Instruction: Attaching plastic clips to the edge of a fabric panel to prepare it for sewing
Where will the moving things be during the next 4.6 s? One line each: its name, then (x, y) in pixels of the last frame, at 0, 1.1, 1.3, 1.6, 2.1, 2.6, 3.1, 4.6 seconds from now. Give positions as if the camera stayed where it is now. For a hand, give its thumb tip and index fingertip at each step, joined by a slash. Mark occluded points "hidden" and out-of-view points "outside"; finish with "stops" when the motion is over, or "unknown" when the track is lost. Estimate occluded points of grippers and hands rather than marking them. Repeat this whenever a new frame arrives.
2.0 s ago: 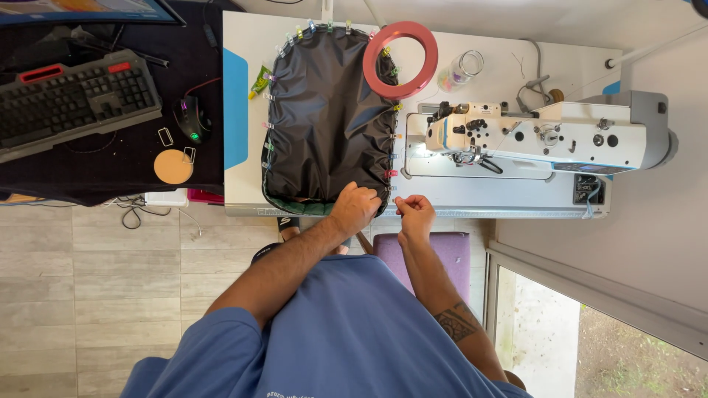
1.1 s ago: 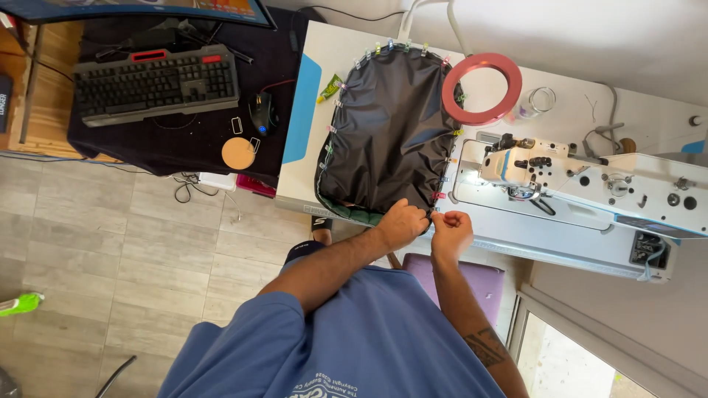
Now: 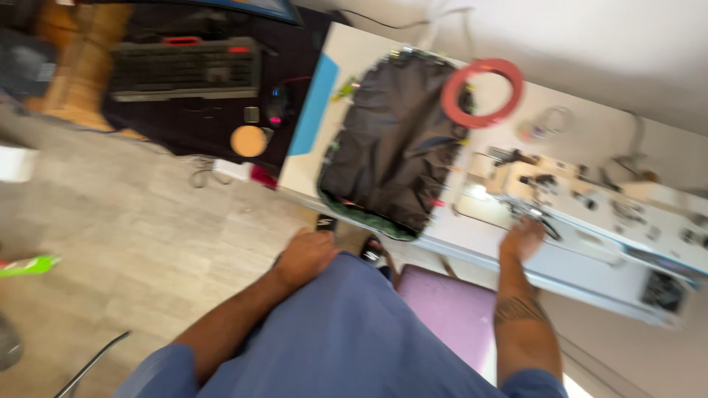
red plastic sewing clip: hidden (441, 244) (417, 229) (389, 217) (331, 163) (308, 173) hidden (321, 175)
left hand: (341, 249)/(329, 254) (323, 183)/(317, 187) (324, 183)/(317, 188) (328, 185)/(323, 186) (320, 180)/(318, 179) (316, 180)/(309, 182) (296, 190)/(291, 184) (389, 250)/(389, 227)
right hand: (516, 222)/(521, 217) (442, 248)/(445, 247) (418, 231)/(421, 230) (388, 217)/(391, 214) (327, 162)/(325, 158) (312, 175)/(312, 166) (375, 245)/(375, 244) (439, 242)/(437, 223)

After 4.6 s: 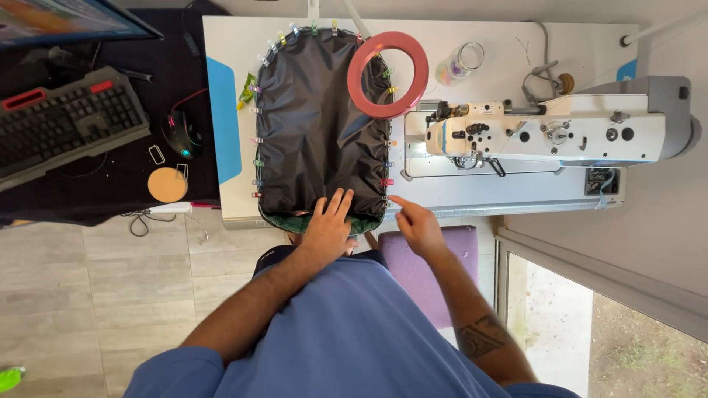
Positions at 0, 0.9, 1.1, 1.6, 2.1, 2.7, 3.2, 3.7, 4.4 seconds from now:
black fabric bag panel edged with clips: (323, 130) (294, 185) (297, 212) (295, 227) (306, 236) (306, 230) (310, 228) stops
red plastic sewing clip: (257, 196) (189, 150) (184, 176) (192, 181) (204, 200) (206, 197) (210, 195) (214, 194) (215, 200)
left hand: (355, 243)/(347, 221) (312, 227)/(316, 218) (314, 241)/(307, 246) (379, 234)/(359, 227) (386, 224)/(391, 222) (388, 232)/(388, 229) (399, 205)/(395, 209) (405, 211)/(418, 212) (410, 211)/(414, 214)
right hand: (399, 217)/(391, 199) (393, 220)/(383, 209) (399, 233)/(393, 220) (389, 223)/(394, 211) (405, 227)/(405, 216) (409, 226)/(405, 215) (420, 213)/(422, 204) (422, 227)/(421, 228) (424, 215)/(421, 207)

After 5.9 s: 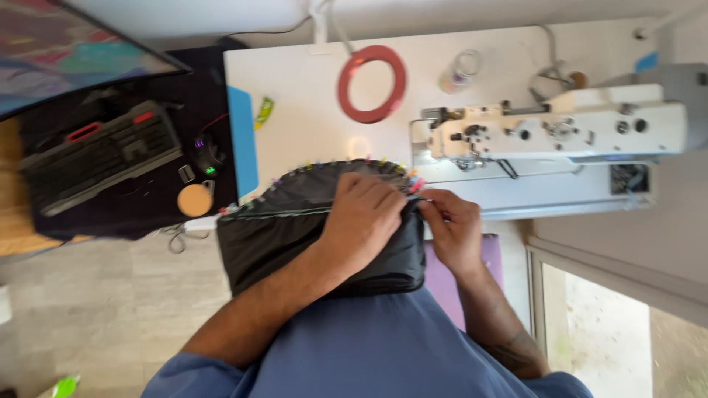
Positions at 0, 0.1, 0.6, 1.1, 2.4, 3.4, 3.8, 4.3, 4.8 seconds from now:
black fabric bag panel edged with clips: (323, 230) (325, 228) (338, 229) (336, 232) (347, 229) (317, 223) (308, 223) stops
red plastic sewing clip: (222, 210) (227, 213) (241, 215) (239, 217) (254, 215) (220, 209) (209, 210) (203, 214) hidden
pale green plastic sewing clip: hidden hidden (432, 194) (431, 194) (433, 197) (419, 184) hidden hidden hidden
purple plastic sewing clip: hidden hidden hidden hidden hidden (510, 185) (376, 186) (357, 205) (350, 204)
left hand: (401, 208)/(398, 205) (392, 203)/(398, 208) (397, 202)/(406, 213) (399, 203)/(409, 216) (356, 219)/(353, 204) (341, 204)/(340, 203) (335, 200)/(338, 209) (333, 205)/(328, 217) (270, 208)/(264, 202)
right hand: (424, 199)/(419, 194) (422, 202)/(418, 196) (487, 190)/(467, 188) (460, 187)/(442, 196) (469, 189)/(471, 178) (518, 189)/(519, 186) (381, 188)/(390, 186) (363, 202)/(363, 202) (353, 206)/(360, 193)

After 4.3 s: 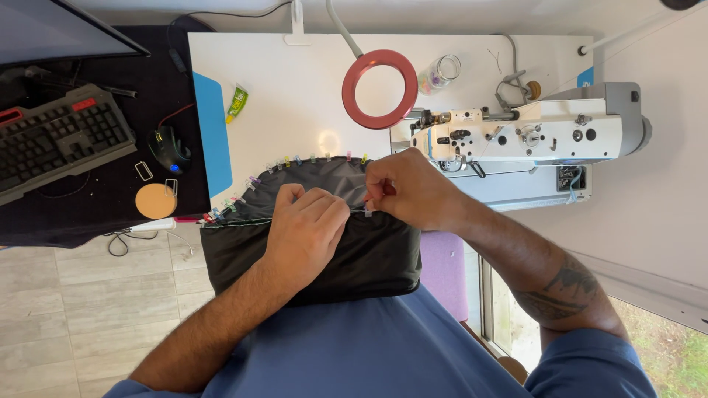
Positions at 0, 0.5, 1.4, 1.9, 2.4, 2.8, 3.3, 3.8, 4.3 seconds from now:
black fabric bag panel edged with clips: (314, 232) (323, 232) (334, 239) (330, 235) (304, 238) (292, 240) (292, 242) (291, 242) (305, 245)
pale green plastic sewing clip: hidden hidden (415, 210) (425, 196) hidden hidden hidden hidden hidden
purple plastic sewing clip: (368, 208) (367, 208) (348, 221) (362, 210) (354, 211) hidden hidden hidden hidden
blue plastic sewing clip: hidden hidden hidden (474, 187) (415, 199) (321, 218) (292, 222) hidden hidden
left hand: (343, 208)/(339, 220) (279, 213)/(272, 206) (270, 231)/(273, 229) (274, 221)/(275, 222) (294, 220)/(287, 220) (282, 216)/(280, 224) (279, 216)/(280, 227) (202, 239)/(205, 223) (243, 230)/(249, 220)
right hand: (374, 205)/(376, 205) (372, 211)/(378, 197) (463, 169)/(466, 168) (475, 187)/(481, 186) (345, 216)/(346, 216) (334, 216)/(340, 212) (297, 224)/(305, 218) (279, 225)/(286, 215) (314, 233)/(318, 229)

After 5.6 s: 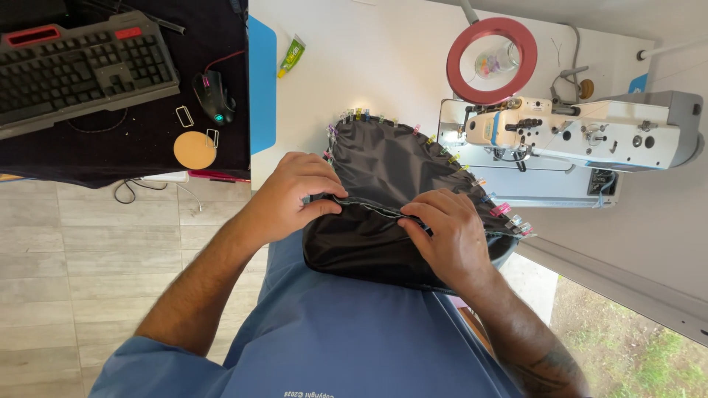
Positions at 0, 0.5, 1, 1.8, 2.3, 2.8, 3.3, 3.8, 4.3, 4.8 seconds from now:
black fabric bag panel edged with clips: (398, 208) (402, 205) (411, 203) (440, 208) (433, 203) (442, 198) (438, 193) (411, 192) (413, 198) (420, 200)
purple plastic sewing clip: hidden hidden hidden (488, 222) (452, 226) (471, 221) (499, 214) (497, 219) (496, 225) (494, 231)
blue plastic sewing clip: hidden hidden hidden (442, 218) (417, 221) (432, 220) (452, 213) hidden hidden hidden
orange plastic sewing clip: hidden hidden hidden hidden hidden hidden (566, 221) (398, 208) (391, 214) (407, 214)
left hand: (346, 205)/(341, 197) (354, 203)/(351, 190) (371, 197)/(369, 193) (377, 195)/(374, 197) (368, 204)/(368, 203) (379, 204)/(375, 206) (385, 194)/(378, 200) (382, 202)/(373, 206) (383, 208)/(377, 212) (358, 208)/(368, 192)
right hand: (403, 218)/(404, 212) (403, 213)/(407, 209) (412, 218)/(410, 207) (578, 202)/(571, 214) (483, 137)/(497, 129) (487, 144)/(500, 142) (579, 216)/(583, 210) (406, 209)/(407, 207) (397, 210)/(402, 215) (402, 220)/(401, 215)

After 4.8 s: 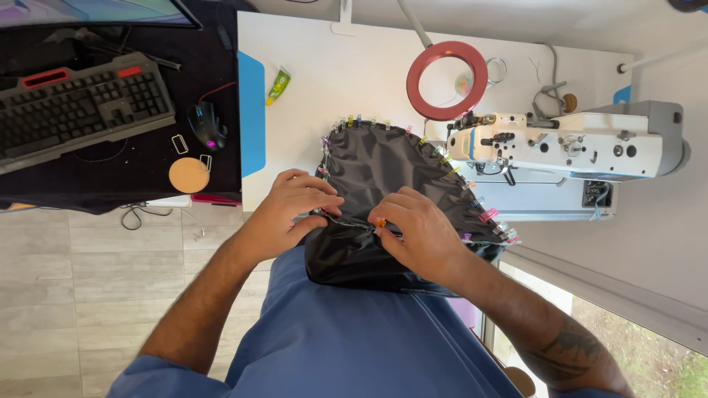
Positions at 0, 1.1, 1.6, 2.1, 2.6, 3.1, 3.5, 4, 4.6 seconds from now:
black fabric bag panel edged with clips: (393, 210) (425, 211) (417, 207) (427, 198) (418, 190) (407, 197) (405, 196) (390, 198) (356, 198)
purple plastic sewing clip: (466, 238) (475, 234) (469, 233) (486, 227) (495, 203) (486, 208) (482, 211) (469, 219) hidden
blue plastic sewing clip: hidden (431, 233) (430, 235) (447, 232) (458, 210) (450, 216) (445, 219) (431, 228) hidden
orange plastic sewing clip: (381, 223) (387, 217) (388, 226) (405, 227) (417, 205) (406, 213) (402, 217) (389, 225) (392, 220)
left hand: (332, 219)/(342, 204) (346, 204)/(351, 203) (343, 222)/(349, 214) (364, 227)/(365, 227) (374, 205)/(372, 205) (360, 214)/(360, 217) (355, 220)/(355, 224) (346, 229)/(344, 232) (358, 219)/(340, 222)
right hand: (376, 230)/(375, 225) (509, 201)/(510, 197) (465, 147)/(469, 147) (466, 146)/(471, 141) (493, 210)/(490, 208) (499, 184)/(493, 184) (455, 173)/(449, 171) (435, 168)/(441, 184) (402, 208)/(419, 224)

